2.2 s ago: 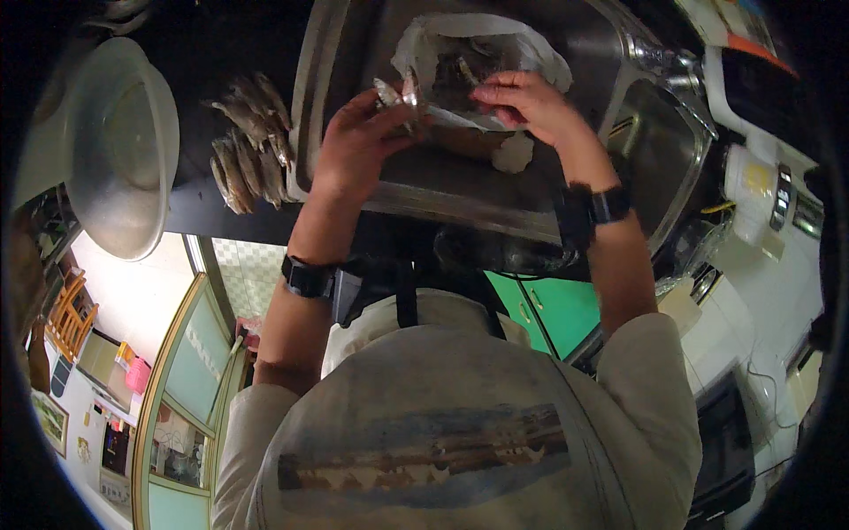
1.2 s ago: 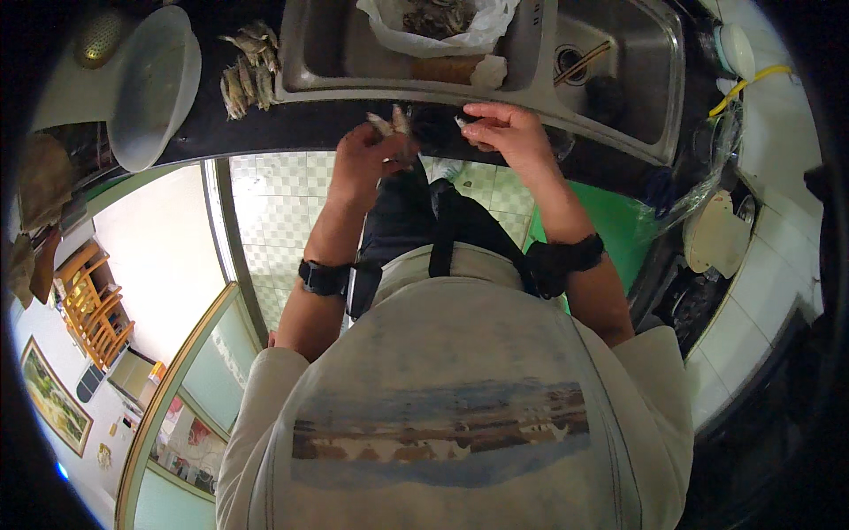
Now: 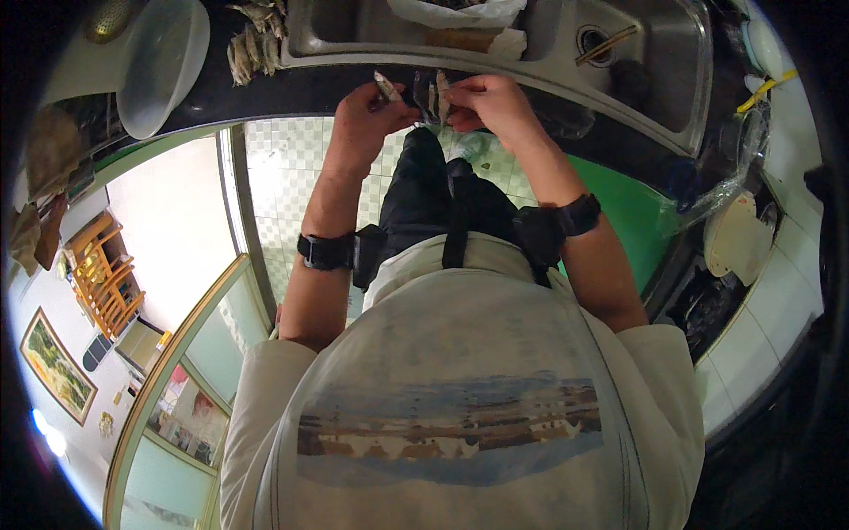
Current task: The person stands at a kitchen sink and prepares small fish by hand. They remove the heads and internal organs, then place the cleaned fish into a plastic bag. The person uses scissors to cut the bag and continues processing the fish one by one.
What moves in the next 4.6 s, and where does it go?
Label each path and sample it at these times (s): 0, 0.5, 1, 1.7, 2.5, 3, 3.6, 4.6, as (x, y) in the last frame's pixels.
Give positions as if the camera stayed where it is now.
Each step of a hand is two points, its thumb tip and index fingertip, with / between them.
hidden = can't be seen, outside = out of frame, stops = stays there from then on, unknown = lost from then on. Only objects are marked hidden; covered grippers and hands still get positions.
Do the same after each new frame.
strip of clear plastic wrap: (544, 114) (544, 114) (544, 114) (540, 115) (532, 105) (520, 107) stops
left hand: (407, 102)/(404, 94) (414, 108)/(410, 105) (427, 101)/(428, 87) (429, 82)/(423, 84) (409, 97)/(417, 89) (414, 83)/(431, 84) (423, 89)/(436, 86) (450, 81)/(460, 77)
right hand: (444, 92)/(446, 94) (436, 92)/(445, 98) (446, 90)/(447, 95) (446, 90)/(452, 90) (436, 101)/(452, 91) (434, 99)/(445, 97) (429, 106)/(446, 100) (447, 104)/(454, 103)

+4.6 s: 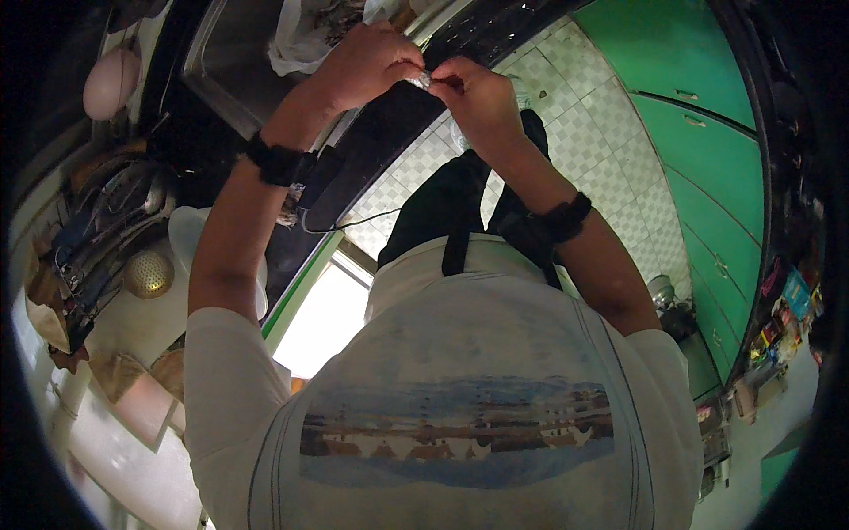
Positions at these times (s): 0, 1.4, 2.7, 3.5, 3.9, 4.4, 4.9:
bunch of small silver fish: (421, 79) (428, 78) (441, 73) (447, 64) (453, 57) (452, 54) (443, 62)
strip of clear plastic wrap: (471, 32) (475, 34) (481, 32) (497, 15) stops
left hand: (416, 71)/(418, 61) (418, 73)/(424, 62) (434, 56)/(440, 50) (436, 58)/(444, 51) (431, 57)/(446, 50) (397, 46)/(394, 45) (449, 58)/(437, 72)
right hand: (434, 87)/(438, 81) (435, 96)/(447, 82) (445, 81)/(457, 72) (452, 80)/(465, 70) (465, 64)/(477, 59) (524, 46)/(525, 29) outside

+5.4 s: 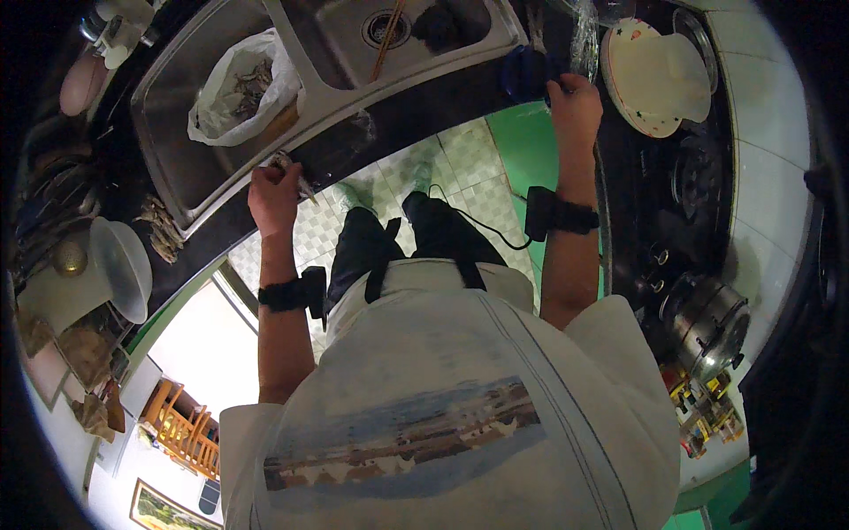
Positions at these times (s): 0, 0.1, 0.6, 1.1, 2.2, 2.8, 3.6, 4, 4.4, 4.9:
bunch of small silver fish: (295, 175) (295, 176) (300, 172) (300, 175) (304, 175) (288, 173) (248, 198) (272, 195) (300, 131) (270, 157)
blue-handled scissors: (525, 66) (525, 66) (531, 68) (402, 207) (337, 206) (339, 201) (352, 209) (363, 201) (367, 203) (496, 125)
strip of clear plastic wrap: (341, 142) (341, 142) (342, 143) (343, 141) (344, 144) (336, 144) (376, 131) stops
left hand: (296, 166)/(280, 176) (295, 167)/(287, 175) (304, 172)/(292, 178) (301, 170)/(301, 176) (299, 170)/(303, 174) (286, 169)/(293, 169) (237, 196)/(251, 182) (255, 188)/(269, 175) (295, 132)/(308, 113) (260, 150)/(275, 132)
right hand: (554, 83)/(566, 79) (550, 81)/(565, 78) (534, 79)/(553, 78) (427, 227)/(412, 225) (332, 217)/(345, 237) (332, 205)/(354, 235) (346, 235)/(356, 226) (365, 237)/(389, 218) (382, 238)/(399, 213) (512, 152)/(515, 127)

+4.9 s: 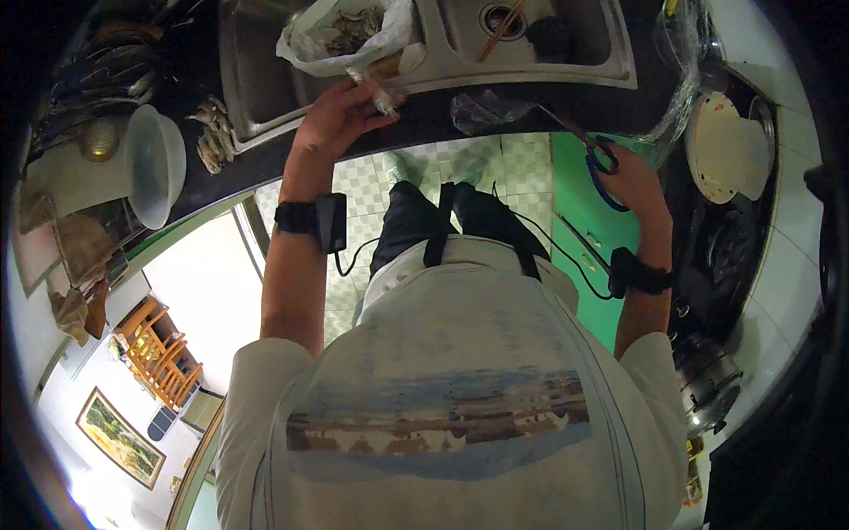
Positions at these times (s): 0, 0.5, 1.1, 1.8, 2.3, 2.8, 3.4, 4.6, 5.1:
bunch of small silver fish: (375, 94) (446, 100) (417, 122) (329, 137) (235, 140) (226, 146) stops
blue-handled scissors: (592, 144) (637, 146) (629, 99) (629, 106) stops
strip of clear plastic wrap: (488, 110) (488, 110) (488, 110) (488, 110) (488, 110) (488, 110) (488, 110) (381, 36) (226, 67)
left hand: (371, 83)/(386, 73) (438, 91)/(446, 88) (411, 122)/(416, 107) (311, 137)/(313, 129) (205, 165)/(216, 154) (231, 169)/(240, 163) (406, 105)/(408, 102) (326, 54)/(343, 47) (182, 67)/(203, 65)
right hand: (595, 173)/(602, 151) (622, 162)/(640, 153) (609, 96)/(636, 86) (353, 128)/(354, 123) (245, 120)/(251, 118) (297, 77)/(304, 70) (539, 98)/(556, 109) (442, 28)/(435, 33) (314, 21)/(305, 24)

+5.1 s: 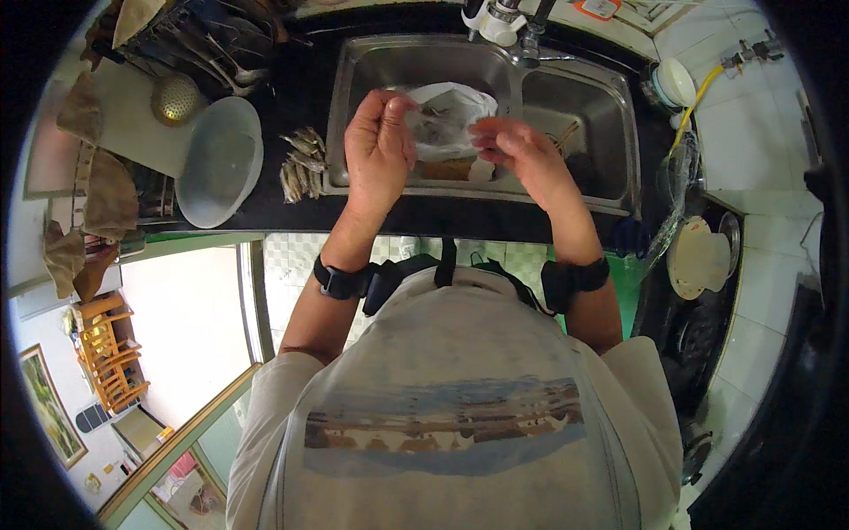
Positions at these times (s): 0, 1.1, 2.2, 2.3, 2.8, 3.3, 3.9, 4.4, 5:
strip of clear plastic wrap: (439, 130) (405, 157) (480, 211) (481, 212) (475, 212) (474, 213) (472, 215) (458, 215) (449, 219)
left hand: (401, 102)/(415, 113) (365, 120)/(375, 132) (449, 197)/(444, 202) (446, 195)/(446, 201) (434, 191)/(439, 200) (441, 200)/(433, 202) (437, 199)/(425, 200) (390, 200)/(380, 199) (390, 184)/(385, 183)
right hand: (500, 132)/(478, 126) (444, 139)/(418, 152) (502, 187)/(506, 185) (504, 188)/(507, 186) (496, 191)/(503, 185) (498, 195)/(505, 191) (501, 196)/(513, 194) (511, 194)/(520, 191) (509, 139)/(514, 138)

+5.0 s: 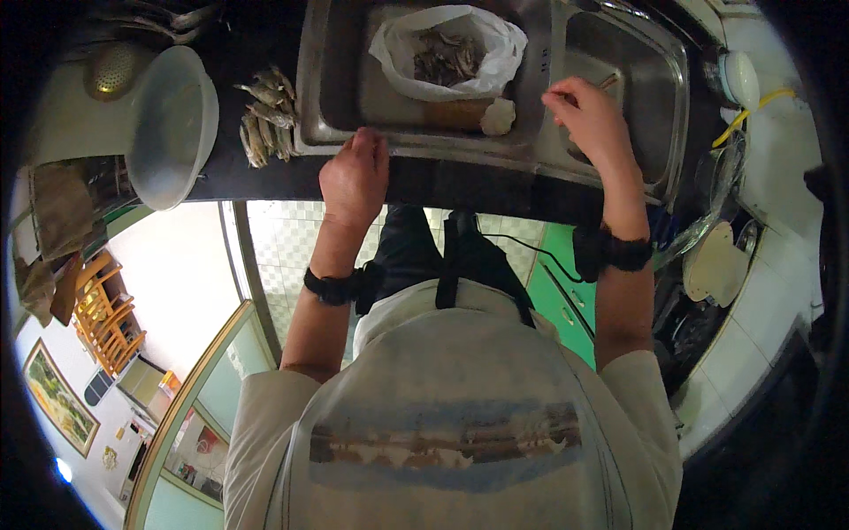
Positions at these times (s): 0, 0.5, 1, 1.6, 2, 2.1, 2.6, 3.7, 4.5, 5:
bunch of small silver fish: hidden hidden hidden hidden (437, 64) (444, 55) (455, 19) (446, 27) (456, 86) (481, 152)
left hand: (382, 142)/(375, 142) (385, 144)/(382, 139) (383, 136)/(382, 129) (381, 132)/(381, 125) (377, 129)/(378, 121) (379, 116)/(380, 108) (432, 27)/(441, 26) (424, 32)/(433, 17) (432, 85)/(439, 76) (465, 165)/(473, 159)
right hand: (547, 98)/(552, 95) (476, 48)/(478, 46) (456, 38)/(456, 33) (430, 82)/(431, 87) (438, 70)/(439, 70) (440, 60)/(442, 62) (452, 17)/(448, 19) (455, 27)/(462, 30) (455, 92)/(462, 89) (477, 153)/(480, 149)

